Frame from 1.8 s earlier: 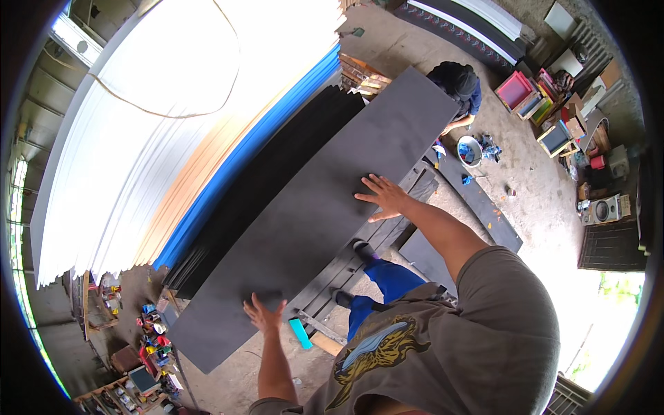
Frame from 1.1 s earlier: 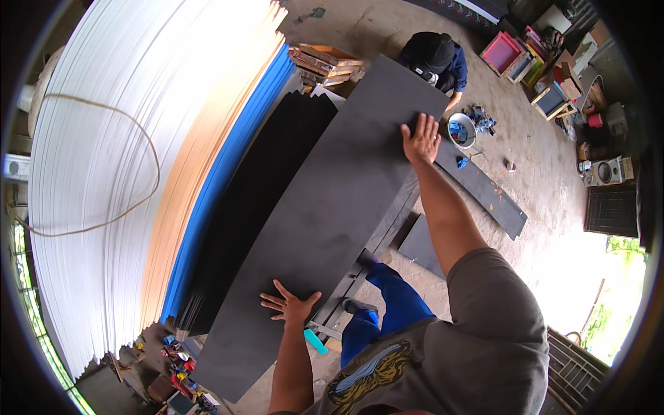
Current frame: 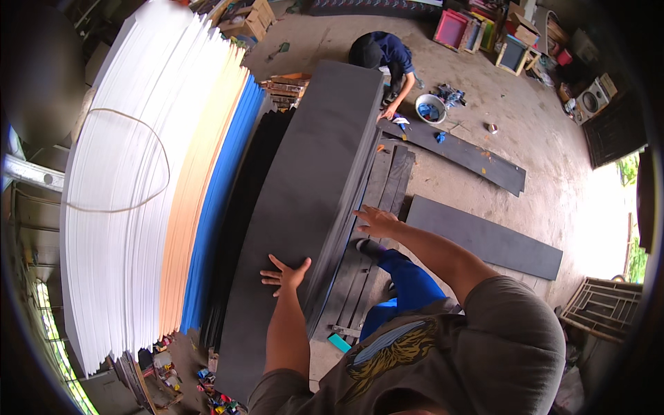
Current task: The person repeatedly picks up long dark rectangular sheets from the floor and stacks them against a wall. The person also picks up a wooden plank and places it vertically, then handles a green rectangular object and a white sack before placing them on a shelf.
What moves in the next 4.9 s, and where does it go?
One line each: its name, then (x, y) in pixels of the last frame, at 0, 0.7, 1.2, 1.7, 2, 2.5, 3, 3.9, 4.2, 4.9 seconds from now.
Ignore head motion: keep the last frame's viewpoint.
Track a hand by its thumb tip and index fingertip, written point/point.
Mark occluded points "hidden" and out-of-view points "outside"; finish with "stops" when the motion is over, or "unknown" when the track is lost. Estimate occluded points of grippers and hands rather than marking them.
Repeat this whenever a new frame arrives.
long dark foam sheet: (488, 238) (488, 238) (488, 238) (488, 238) (488, 238) (485, 253) (497, 258) (513, 275) (521, 286) (479, 293)
left hand: (311, 260)/(268, 257) (416, 292)/(404, 280) (477, 293)/(470, 281) (477, 291)/(474, 273) (461, 275)/(462, 255) (455, 275)/(459, 253) (459, 266)/(465, 256) (476, 273)/(479, 268) (483, 291)/(484, 284) (436, 347)/(443, 333)
right hand: (359, 227)/(356, 210) (447, 283)/(449, 263) (497, 296)/(502, 278) (504, 293)/(504, 280) (495, 278)/(496, 265) (489, 274)/(486, 263) (512, 276)/(511, 268) (529, 291)/(525, 286) (542, 298)/(538, 292) (540, 279)/(532, 272)

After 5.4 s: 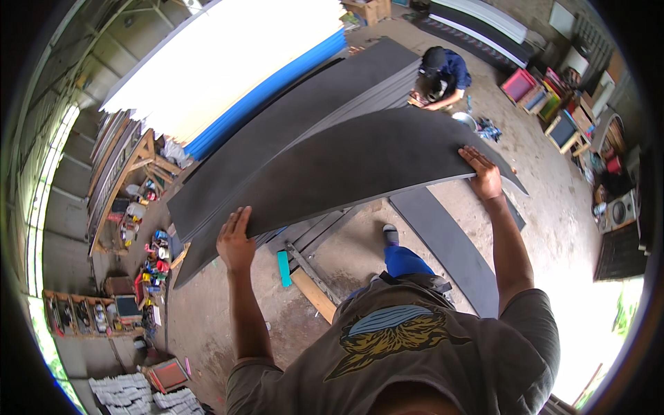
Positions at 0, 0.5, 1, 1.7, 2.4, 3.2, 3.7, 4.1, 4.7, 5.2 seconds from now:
long dark foam sheet: (358, 161) (295, 103) (252, 96) (290, 126) (297, 122) (290, 119) (302, 106) stops
left hand: (245, 233)/(251, 207) (209, 215)/(211, 187) (200, 193)/(201, 168) (247, 216)/(243, 193) (244, 222)/(238, 200) (265, 190)/(240, 177) unknown
right hand: (477, 169)/(462, 150) (408, 83)/(388, 75) (350, 68)/(330, 64) (359, 114)/(338, 110) (348, 124)/(331, 114) (320, 126)/(327, 109) (364, 85)/(379, 81) (352, 100)/(366, 94) (328, 137)/(334, 126) (373, 202)/(383, 187)

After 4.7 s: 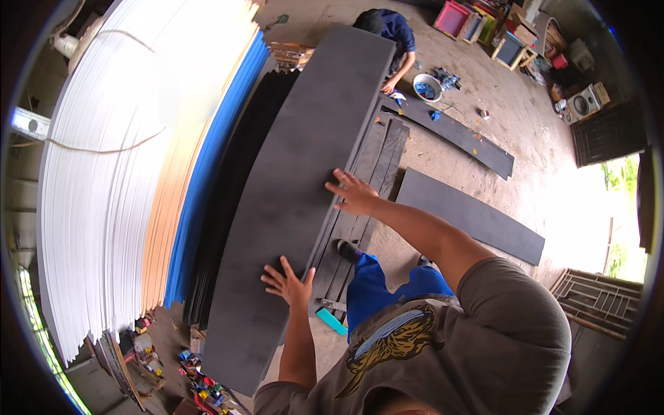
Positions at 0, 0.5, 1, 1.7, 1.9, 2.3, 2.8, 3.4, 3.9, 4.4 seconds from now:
long dark foam sheet: (475, 216) (475, 216) (475, 216) (475, 216) (475, 216) (480, 224) (493, 221) (526, 229) (536, 238) (518, 241)
left hand: (313, 272)/(281, 258) (407, 250)/(398, 229) (473, 260)/(472, 244) (464, 252)/(466, 236) (460, 247)/(464, 231) (454, 245)/(459, 228) (463, 230)/(470, 220) (491, 231)/(493, 224) (502, 246)/(500, 238) (459, 295)/(467, 279)
right hand: (337, 204)/(331, 182) (423, 250)/(423, 227) (486, 263)/(492, 245) (484, 255)/(490, 241) (480, 250)/(484, 238) (481, 245)/(479, 233) (496, 240)/(495, 232) (538, 246)/(537, 243) (557, 248)/(555, 247) (562, 233)/(559, 228)

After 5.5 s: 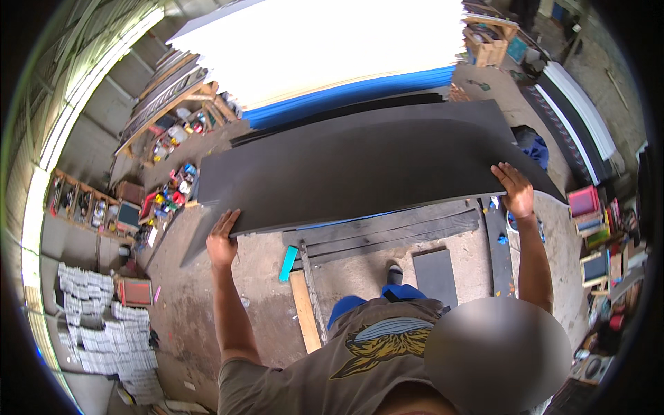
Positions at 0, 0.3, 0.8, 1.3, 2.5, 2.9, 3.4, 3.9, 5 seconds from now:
long dark foam sheet: (373, 169) (341, 136) (333, 145) (361, 153) (365, 152) (365, 152) (350, 153) (358, 149) (358, 149)
left hand: (229, 234)/(237, 210) (223, 212)/(231, 185) (257, 191)/(264, 171) (268, 212)/(269, 187) (274, 210)/(274, 185) (274, 211)/(273, 186) (308, 184)/(279, 170) (308, 185)/(278, 171) (303, 177)/(283, 163)
right hand: (509, 187)/(495, 168) (476, 139)/(458, 124) (446, 148)/(429, 131) (436, 168)/(423, 146) (438, 171)/(426, 149) (433, 175)/(426, 151) (393, 156)/(405, 139) (371, 133)/(376, 120) (437, 178)/(452, 176)

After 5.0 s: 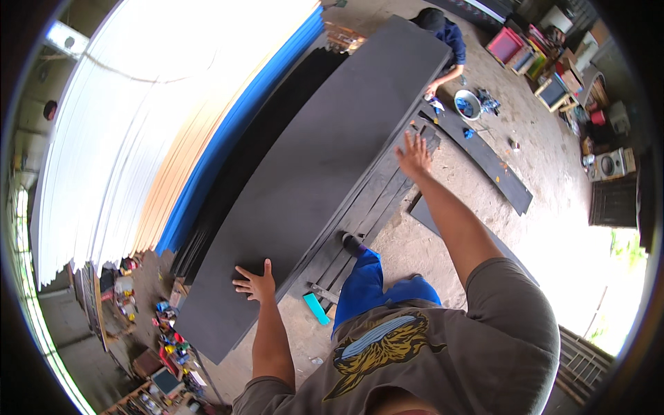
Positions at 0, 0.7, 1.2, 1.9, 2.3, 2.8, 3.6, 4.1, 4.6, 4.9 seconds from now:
long dark foam sheet: (467, 233) (467, 233) (467, 233) (467, 233) (467, 233) (468, 253) (473, 260) (487, 271) (497, 260) (479, 262)
left hand: (270, 260)/(239, 264) (438, 261)/(435, 241) (472, 278)/(473, 264) (480, 279)/(484, 258) (462, 268)/(466, 250) (455, 266)/(464, 248) (470, 243)/(473, 240) (488, 260)/(491, 259) (500, 283)/(506, 274) (467, 325)/(480, 311)
right hand: (396, 146)/(408, 130) (455, 263)/(468, 241) (495, 292)/(506, 280) (495, 290)/(505, 276) (479, 281)/(487, 264) (483, 275)/(483, 266) (503, 284)/(501, 277) (520, 301)/(519, 293) (547, 298)/(548, 291) (550, 287)/(551, 279)

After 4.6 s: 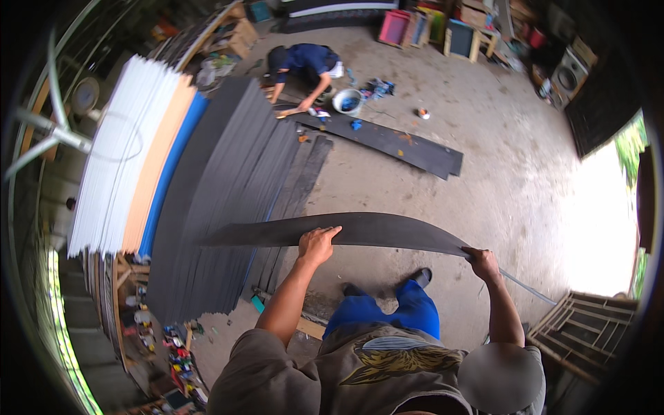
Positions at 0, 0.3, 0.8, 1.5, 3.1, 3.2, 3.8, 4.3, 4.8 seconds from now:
long dark foam sheet: (384, 230) (326, 241) (229, 236) (159, 210) (199, 203) (198, 204) (199, 210) (201, 205) (197, 217)
left hand: (327, 242)/(338, 232) (257, 273)/(268, 261) (192, 312)/(187, 297) (157, 297)/(148, 280) (194, 278)/(180, 266) (194, 278)/(180, 265) (196, 275)/(183, 266) stops
right hand: (467, 257)/(463, 248) (432, 237)/(425, 225) (323, 187)/(299, 182) (206, 134)/(188, 143) (226, 171)/(211, 164) (226, 171)/(211, 164) (232, 168)/(213, 164) (225, 177)/(213, 167) (205, 211)/(197, 202)

